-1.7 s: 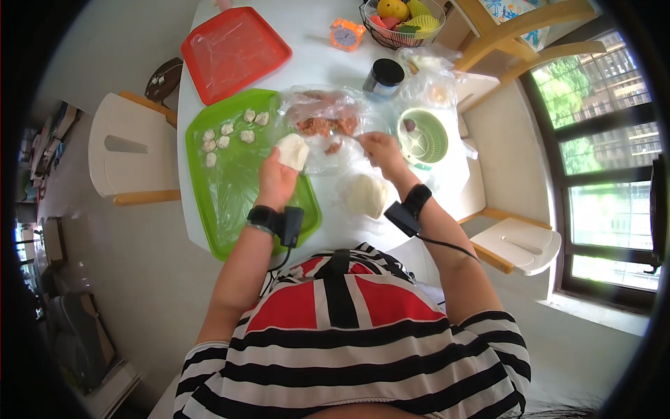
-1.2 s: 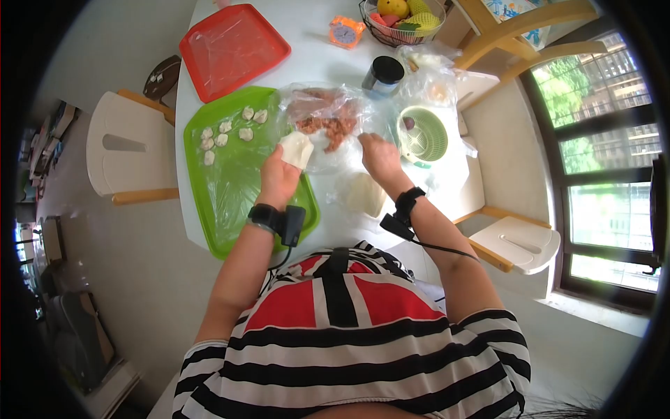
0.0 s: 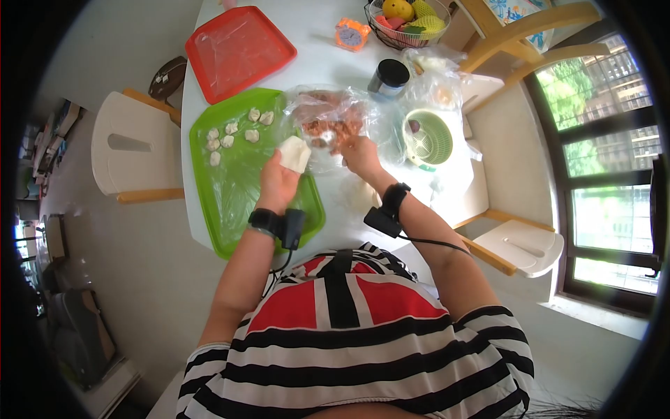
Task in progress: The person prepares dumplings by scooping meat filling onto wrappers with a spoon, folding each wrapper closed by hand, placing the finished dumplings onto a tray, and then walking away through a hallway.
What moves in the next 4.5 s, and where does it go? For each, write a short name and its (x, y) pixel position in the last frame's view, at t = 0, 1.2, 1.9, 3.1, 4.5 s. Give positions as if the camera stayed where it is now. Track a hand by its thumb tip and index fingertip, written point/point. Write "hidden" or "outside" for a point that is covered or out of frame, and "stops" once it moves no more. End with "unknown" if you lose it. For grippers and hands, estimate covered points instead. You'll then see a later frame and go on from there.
white dumpling wrapper: (294, 154) (322, 158) (309, 163) (299, 168) (310, 166)
metal spoon: (342, 145) (349, 160) (364, 151) (336, 138) (348, 134)
left hand: (277, 145)/(292, 140) (304, 145)/(325, 143) (293, 151)/(308, 147) (284, 156)/(296, 153) (296, 154)/(311, 150)
right hand: (343, 145)/(342, 150) (367, 171)/(359, 162) (373, 152)/(374, 153) (345, 143)/(343, 147) (357, 141)/(359, 140)

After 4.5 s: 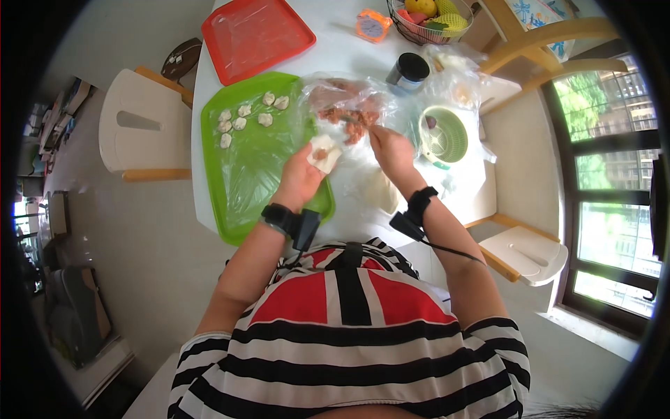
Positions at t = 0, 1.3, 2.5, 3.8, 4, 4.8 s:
white dumpling wrapper: (323, 154) (316, 154) (338, 153) (344, 164) (345, 165) (350, 169)
metal spoon: (365, 125) (354, 132) (373, 139) (385, 148) stops
left hand: (311, 140)/(325, 137) (299, 141)/(314, 139) (322, 138)/(340, 136) (334, 152)/(346, 152) (336, 153)/(347, 154) (352, 161)/(360, 154)
right hand: (374, 132)/(375, 131) (356, 135)/(357, 138) (389, 151)/(387, 146) (354, 178)/(347, 171) (357, 179)/(348, 172) (364, 187)/(357, 185)

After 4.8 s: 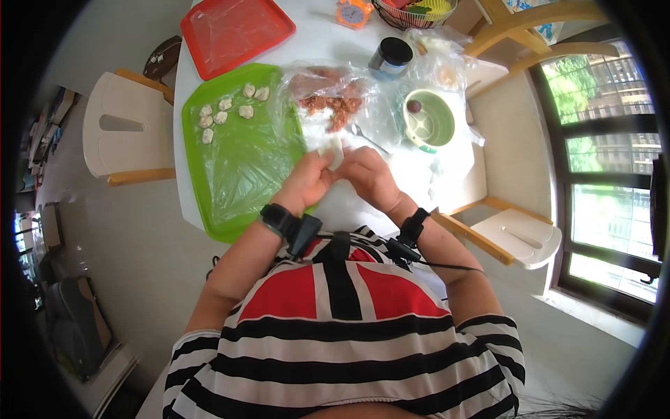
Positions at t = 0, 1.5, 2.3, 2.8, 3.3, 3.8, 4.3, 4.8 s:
white dumpling wrapper: (333, 156) (342, 131) (352, 146) (353, 149) (340, 149) stops
left hand: (335, 148)/(343, 141) (341, 139)/(348, 137) (347, 145)/(347, 133) (349, 148)/(354, 143) (341, 148)/(339, 141) (343, 154)/(339, 140) (344, 154)/(339, 132) (336, 151)/(333, 136)
right hand: (348, 174)/(341, 172) (358, 148)/(349, 137) (367, 136)/(367, 135) (363, 134)/(362, 134) (353, 144)/(350, 142) (347, 151)/(349, 148) (355, 147)/(354, 142) (352, 151)/(350, 139)

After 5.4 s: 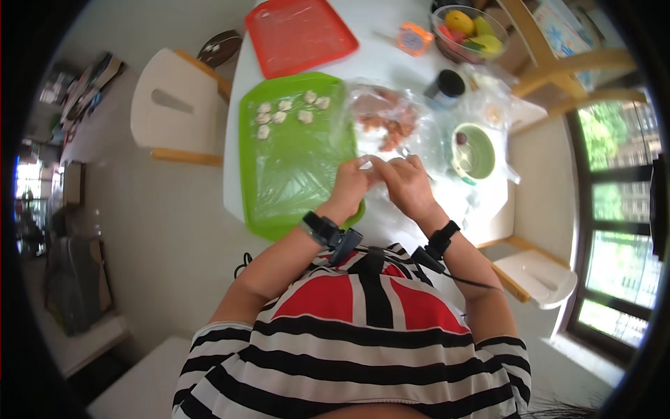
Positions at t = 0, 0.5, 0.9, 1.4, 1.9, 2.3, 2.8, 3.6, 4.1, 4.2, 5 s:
white dumpling wrapper: (366, 164) (320, 163) (289, 138) (287, 134) stops
white dumpling wrapper: hidden hidden hidden hidden (410, 195) (376, 204) (353, 177) (352, 171) (349, 166) (344, 164) (343, 163)
metal spoon: (404, 152) (404, 152) (404, 152) (404, 152) (404, 152) (404, 152) (413, 160) (402, 143) (383, 151) (387, 148) (387, 142)
left hand: (374, 168)/(379, 160) (321, 162)/(327, 161) (286, 138)/(289, 130) (287, 131)/(287, 121) (322, 159)/(321, 147) (360, 176)/(370, 162) (356, 173)/(358, 161) (355, 165)/(357, 157) (341, 148)/(351, 147) stops
right hand: (389, 175)/(375, 155) (322, 160)/(313, 149) (315, 157)/(309, 140) (432, 173)/(434, 171) (424, 186)/(425, 184) (387, 186)/(387, 177) (420, 162)/(424, 159) (414, 153)/(416, 152) (394, 154)/(396, 159) (395, 154)/(397, 158) (398, 151)/(399, 144)

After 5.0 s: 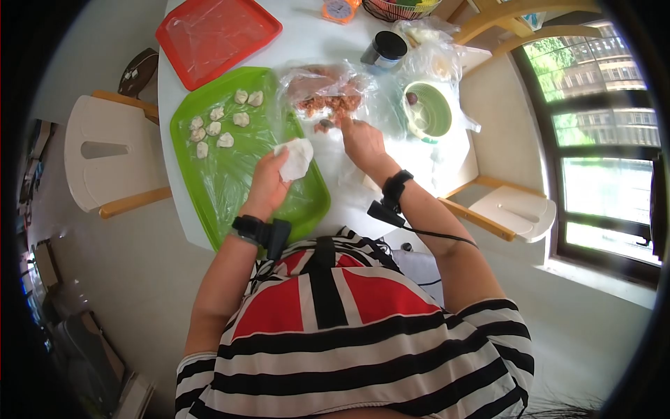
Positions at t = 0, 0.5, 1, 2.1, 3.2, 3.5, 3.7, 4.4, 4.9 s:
white dumpling wrapper: (294, 159) (286, 161) (310, 147) (314, 155) (307, 173) (318, 167) (314, 162) (307, 180) (310, 169)
metal spoon: (336, 124) (331, 133) (330, 145) (362, 129) hidden hidden (366, 133) stops
left hand: (284, 145)/(296, 140) (276, 149)/(286, 143) (292, 132)/(310, 128) (296, 137)/(317, 136) (306, 154)/(320, 155) (311, 160)/(325, 157) (305, 156)/(320, 151) (304, 162)/(314, 156) (310, 160)/(319, 159)
right hand: (349, 130)/(348, 122) (342, 135)/(346, 138) (348, 150)/(351, 153) (372, 128)/(375, 127) (326, 169)/(322, 166) (322, 157)/(323, 140) (324, 162)/(328, 151) (321, 188)/(310, 180) (320, 173)/(320, 169)

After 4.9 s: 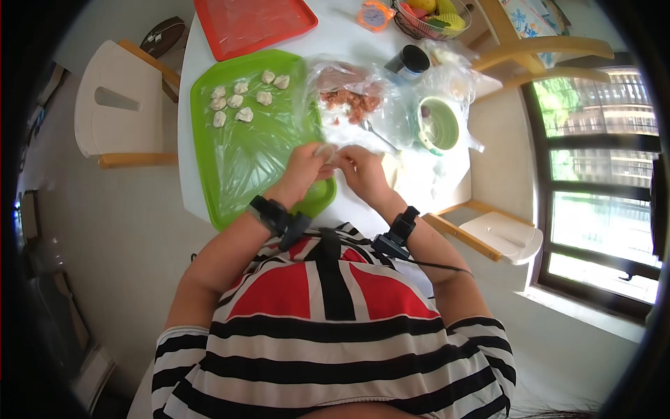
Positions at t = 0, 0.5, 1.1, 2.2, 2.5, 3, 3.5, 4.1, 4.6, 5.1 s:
white dumpling wrapper: (328, 154) (328, 149) (335, 136) (335, 140) (338, 139) (332, 141) (333, 144) (333, 147) (338, 155) (338, 157)
left hand: (330, 146)/(336, 147) (332, 144)/(332, 139) (328, 133)/(331, 130) (326, 138)/(333, 137) (327, 139)/(333, 136) (323, 140)/(330, 136) (329, 143)/(334, 139) (329, 141)/(331, 141) (333, 151)/(334, 147) (335, 153)/(334, 149)
right hand: (338, 159)/(339, 155) (340, 147)/(342, 146) (349, 135)/(342, 132) (346, 146)/(351, 139) (353, 139)/(353, 135) (344, 154)/(341, 142) (345, 148)/(350, 142) (349, 149)/(345, 143) (345, 153)/(345, 152) (346, 151)/(344, 148)

